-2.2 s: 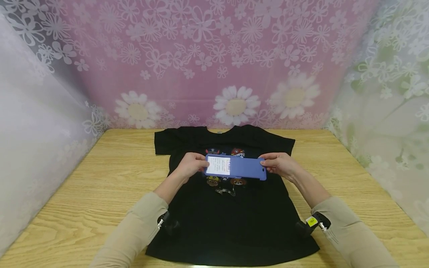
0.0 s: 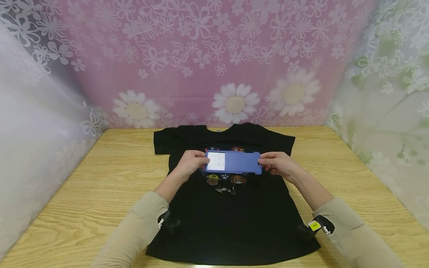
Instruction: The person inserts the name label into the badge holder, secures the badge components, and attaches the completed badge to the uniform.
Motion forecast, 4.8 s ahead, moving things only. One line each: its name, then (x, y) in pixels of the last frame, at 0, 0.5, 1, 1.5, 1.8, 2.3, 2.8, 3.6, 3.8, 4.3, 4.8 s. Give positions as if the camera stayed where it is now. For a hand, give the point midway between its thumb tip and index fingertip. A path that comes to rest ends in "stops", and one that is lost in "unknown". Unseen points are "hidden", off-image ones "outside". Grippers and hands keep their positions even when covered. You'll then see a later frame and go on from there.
right hand: (261, 160) (258, 160) (256, 161) (253, 160) stops

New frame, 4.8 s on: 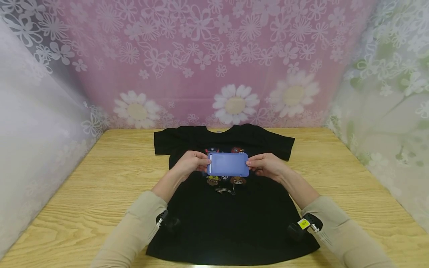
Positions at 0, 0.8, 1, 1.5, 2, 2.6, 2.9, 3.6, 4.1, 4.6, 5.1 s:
blue badge holder with name label: (228, 165) (228, 165) (228, 165) (227, 163) (222, 158) (213, 157) stops
metal badge clip with clear strap: (225, 191) (225, 191) (225, 191) (225, 191) (225, 191) (225, 191) (225, 191) (223, 190) (225, 189) (232, 185) (241, 172)
left hand: (216, 162) (216, 162) (217, 163) (217, 160) (211, 157) (202, 156) stops
right hand: (250, 163) (251, 163) (251, 163) (248, 161) (247, 155) (237, 169) (231, 179) (226, 189) (230, 190) (235, 186) (244, 173)

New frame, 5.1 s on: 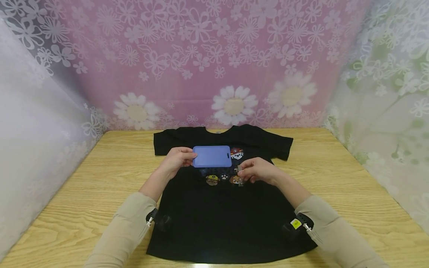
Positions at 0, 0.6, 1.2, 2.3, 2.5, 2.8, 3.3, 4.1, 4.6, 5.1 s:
blue badge holder with name label: (212, 156) (213, 158) (215, 160) (217, 161) (217, 161) (217, 162) (217, 164) (226, 169) stops
metal badge clip with clear strap: (239, 172) (242, 167) (245, 162) (242, 157) (242, 157) (242, 157) (243, 155) (241, 146) (236, 147) (235, 145)
left hand: (202, 155) (203, 157) (204, 158) (207, 159) (207, 160) (207, 161) (207, 164) (214, 175) (222, 158) (235, 159)
right hand: (243, 173) (245, 166) (247, 162) (243, 158) (243, 157) (243, 156) (244, 155) (242, 146) (239, 149) (237, 148)

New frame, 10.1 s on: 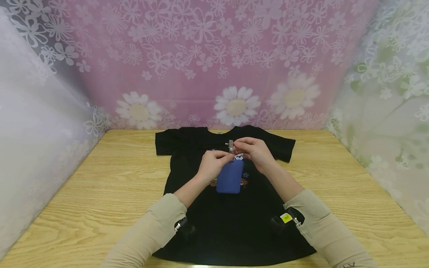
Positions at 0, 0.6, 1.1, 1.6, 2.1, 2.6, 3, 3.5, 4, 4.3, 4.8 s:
blue badge holder with name label: (230, 176) (229, 175) (231, 176) (230, 178) (227, 177) (225, 171) (223, 168) stops
left hand: (237, 156) (236, 155) (239, 156) (237, 160) (235, 156) (232, 153) (230, 152) (228, 149) (229, 150) (229, 151) (227, 146)

